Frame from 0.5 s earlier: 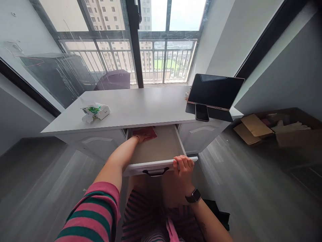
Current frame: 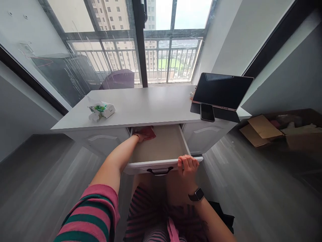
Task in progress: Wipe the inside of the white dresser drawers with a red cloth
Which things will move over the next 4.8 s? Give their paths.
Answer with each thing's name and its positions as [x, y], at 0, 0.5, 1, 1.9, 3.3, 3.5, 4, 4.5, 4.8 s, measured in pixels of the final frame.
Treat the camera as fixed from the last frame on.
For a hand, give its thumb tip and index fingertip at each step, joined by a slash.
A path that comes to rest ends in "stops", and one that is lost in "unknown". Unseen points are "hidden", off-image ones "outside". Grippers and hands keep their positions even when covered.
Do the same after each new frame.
red cloth: hidden hidden [145, 158] [150, 162] [133, 172] [143, 172] [169, 173] [180, 169] [158, 171]
right hand: [180, 160]/[178, 159] [180, 161]/[178, 159] [191, 164]/[187, 158] [199, 162]/[191, 157] [194, 162]/[190, 157] stops

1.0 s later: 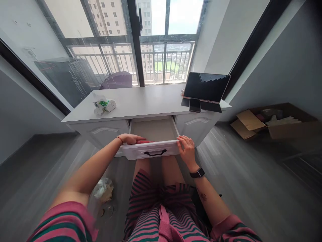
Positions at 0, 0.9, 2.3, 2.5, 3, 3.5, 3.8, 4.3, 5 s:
red cloth: [142, 142] [147, 146] [133, 156] [142, 155] [163, 154] [170, 146] [153, 149] [116, 160] [116, 167]
white drawer with black handle: [154, 147] [154, 145] [153, 145] [154, 144] [155, 144] [153, 145] [153, 145] [154, 145] [153, 135]
left hand: [132, 144]/[145, 138] [149, 162]/[153, 147] [138, 164]/[141, 156] unknown
right hand: [179, 142]/[176, 139] [186, 142]/[180, 138] [182, 141]/[179, 139] [181, 140]/[179, 139] [181, 139]/[180, 138] [181, 139]/[179, 138] [181, 139]/[179, 138] [172, 148]/[170, 144] [153, 139]/[152, 139]

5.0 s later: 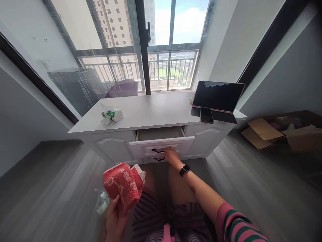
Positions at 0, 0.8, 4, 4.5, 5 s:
red cloth: [124, 186] [138, 186] [157, 158] [171, 158] [172, 160]
white drawer with black handle: [162, 146] [161, 134] stops
white drawer with black handle: [159, 159] [159, 159] hidden hidden [163, 171]
left hand: [122, 196]/[118, 186] [134, 197]/[134, 188] [156, 163]/[159, 155] [172, 162]/[175, 158] [177, 170]/[179, 169]
right hand: [163, 151]/[161, 151] [161, 137]/[161, 136] unknown

